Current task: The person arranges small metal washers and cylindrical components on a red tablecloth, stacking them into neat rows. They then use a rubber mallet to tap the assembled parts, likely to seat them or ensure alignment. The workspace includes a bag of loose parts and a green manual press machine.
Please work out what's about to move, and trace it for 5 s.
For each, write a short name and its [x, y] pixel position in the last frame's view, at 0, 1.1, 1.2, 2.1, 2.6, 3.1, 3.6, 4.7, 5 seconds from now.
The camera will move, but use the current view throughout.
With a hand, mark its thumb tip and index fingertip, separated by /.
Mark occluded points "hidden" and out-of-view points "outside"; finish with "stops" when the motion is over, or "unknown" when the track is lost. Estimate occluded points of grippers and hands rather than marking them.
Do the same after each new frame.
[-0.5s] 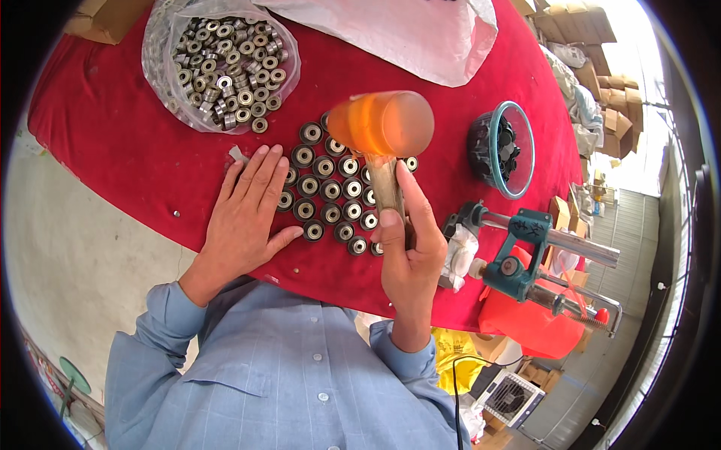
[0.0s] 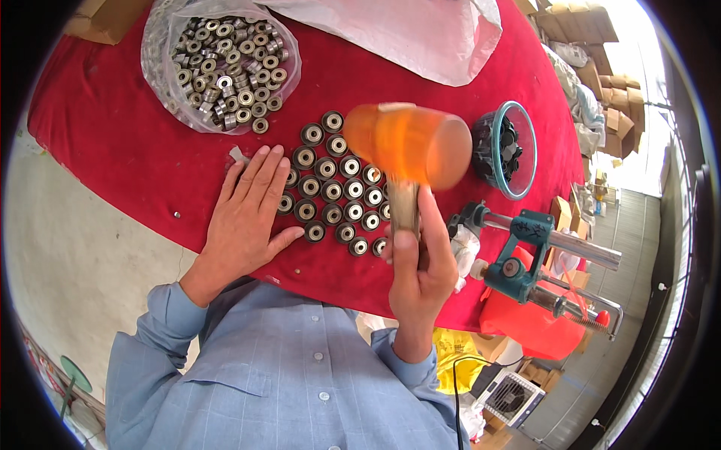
orange rubber mallet with wooden handle: [404, 163] [368, 238] [377, 240] [378, 222] [337, 170] [325, 182] [336, 223] [391, 176] [371, 171]
right hand: [392, 231]/[410, 189] [370, 282]/[385, 249] [376, 288]/[391, 255] [367, 275]/[382, 238] [354, 230]/[367, 187] [338, 245]/[349, 202] [346, 277]/[363, 238] [382, 244]/[403, 203] [376, 232]/[392, 191]

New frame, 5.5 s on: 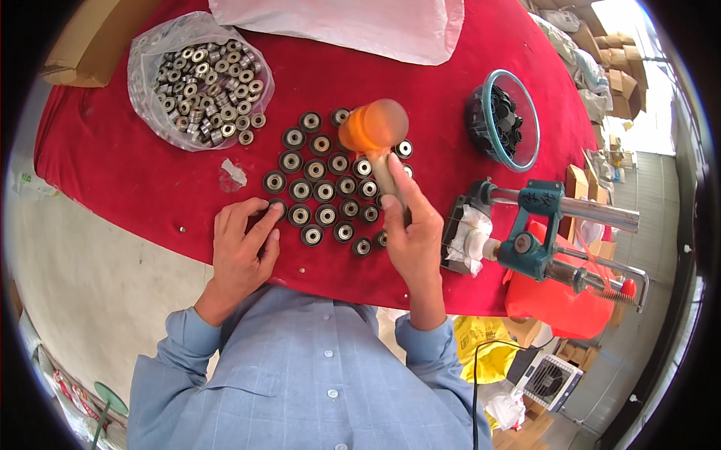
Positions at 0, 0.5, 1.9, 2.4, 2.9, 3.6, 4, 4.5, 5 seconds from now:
orange rubber mallet with wooden handle: [375, 141] [428, 103] [452, 188] [431, 220] [416, 260] [378, 256] [393, 232] [359, 253] [322, 243]
left hand: [269, 234]/[279, 207] [270, 232]/[280, 206] [264, 231]/[277, 206] [265, 231]/[277, 206] [265, 229]/[278, 205] [267, 231]/[279, 210] [272, 232]/[281, 209] [269, 230]/[277, 208] [259, 229]/[261, 199]
right hand: [395, 200]/[400, 160] [414, 167]/[426, 128] [435, 245]/[453, 213] [422, 273]/[438, 243] [411, 305]/[427, 278] [383, 301]/[393, 270] [392, 284]/[404, 252] [369, 298]/[373, 261] [344, 295]/[341, 254]

